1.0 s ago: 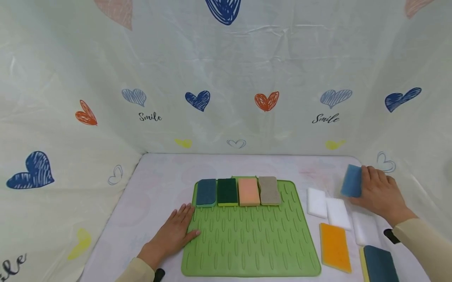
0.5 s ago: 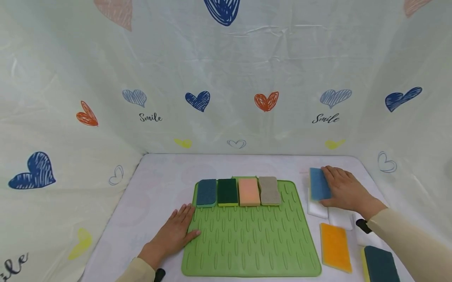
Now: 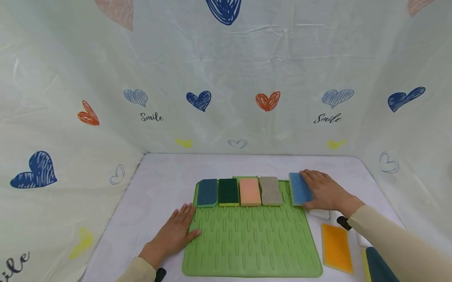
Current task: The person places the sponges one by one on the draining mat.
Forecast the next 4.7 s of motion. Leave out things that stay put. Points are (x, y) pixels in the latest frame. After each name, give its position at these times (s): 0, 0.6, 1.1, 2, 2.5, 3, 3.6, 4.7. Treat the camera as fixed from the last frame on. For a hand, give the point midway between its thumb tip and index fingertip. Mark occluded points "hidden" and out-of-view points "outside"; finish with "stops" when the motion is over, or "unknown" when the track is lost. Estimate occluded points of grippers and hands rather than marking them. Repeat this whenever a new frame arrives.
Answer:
light blue sponge: (300, 189) (291, 193) stops
white sponge: (319, 213) (319, 213) (319, 213) (319, 213) (319, 213) (319, 213) (319, 213) (318, 202)
right hand: (301, 189) (291, 194) (289, 194) (289, 192) (296, 188) (314, 189) (323, 200) (323, 204)

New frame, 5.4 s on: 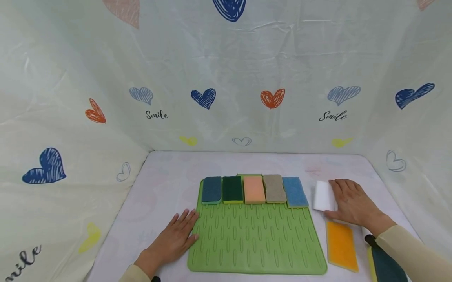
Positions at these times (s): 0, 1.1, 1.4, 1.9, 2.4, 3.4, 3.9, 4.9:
white sponge: (323, 196) (302, 185) (284, 187) (249, 199) (217, 224) (206, 233) stops
right hand: (328, 199) (307, 188) (289, 190) (251, 203) (217, 226) (205, 236) (205, 234) (246, 204)

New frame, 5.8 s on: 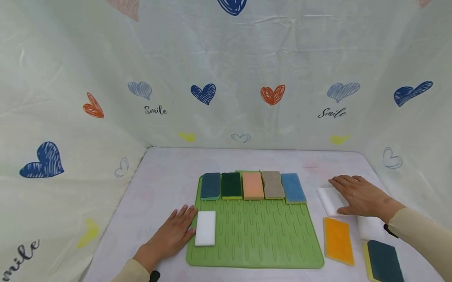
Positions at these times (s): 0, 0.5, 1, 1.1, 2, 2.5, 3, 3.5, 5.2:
white sponge: (331, 201) (331, 201) (330, 196) (329, 196) (329, 187) (323, 181) (313, 179) (298, 180) (233, 225)
right hand: (334, 199) (334, 204) (336, 201) (336, 201) (333, 190) (327, 184) (317, 181) (301, 181) (232, 227)

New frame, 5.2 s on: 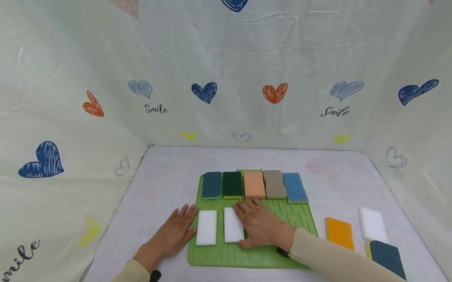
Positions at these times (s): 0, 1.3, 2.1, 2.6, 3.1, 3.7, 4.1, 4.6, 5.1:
orange sponge: (340, 234) (340, 234) (340, 234) (339, 242) (344, 219) (344, 210) (346, 199) (341, 186) (330, 184)
right hand: (233, 227) (230, 229) (289, 215) (326, 237) (341, 221) (342, 213) (344, 203) (339, 188) (327, 185)

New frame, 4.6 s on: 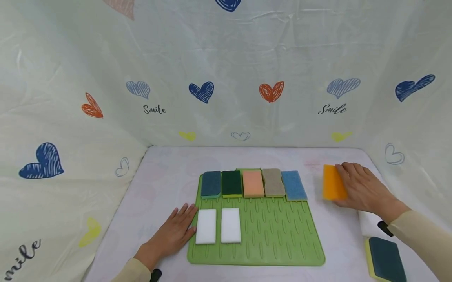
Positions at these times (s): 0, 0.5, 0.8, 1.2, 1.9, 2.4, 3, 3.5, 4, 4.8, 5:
orange sponge: (335, 183) (324, 181) (315, 180) (305, 182) (286, 198) (270, 212) (257, 225) stops
right hand: (337, 186) (325, 183) (315, 183) (307, 185) (286, 201) (269, 215) (255, 227) (252, 228) (252, 228) (279, 211) (304, 206)

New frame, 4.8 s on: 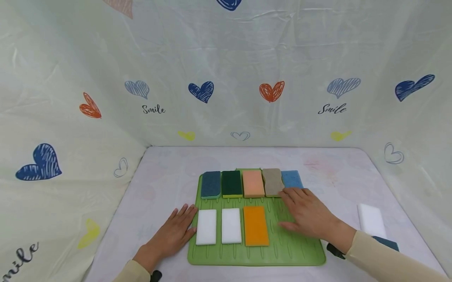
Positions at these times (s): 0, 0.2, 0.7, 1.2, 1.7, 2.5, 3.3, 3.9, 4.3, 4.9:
white sponge: (371, 220) (371, 220) (371, 220) (371, 220) (375, 221) (375, 212) (353, 194) (335, 191) (325, 194) (312, 196)
right hand: (279, 211) (304, 206) (367, 215) (376, 220) (376, 221) (376, 215) (352, 197) (332, 193) (321, 194) (308, 198)

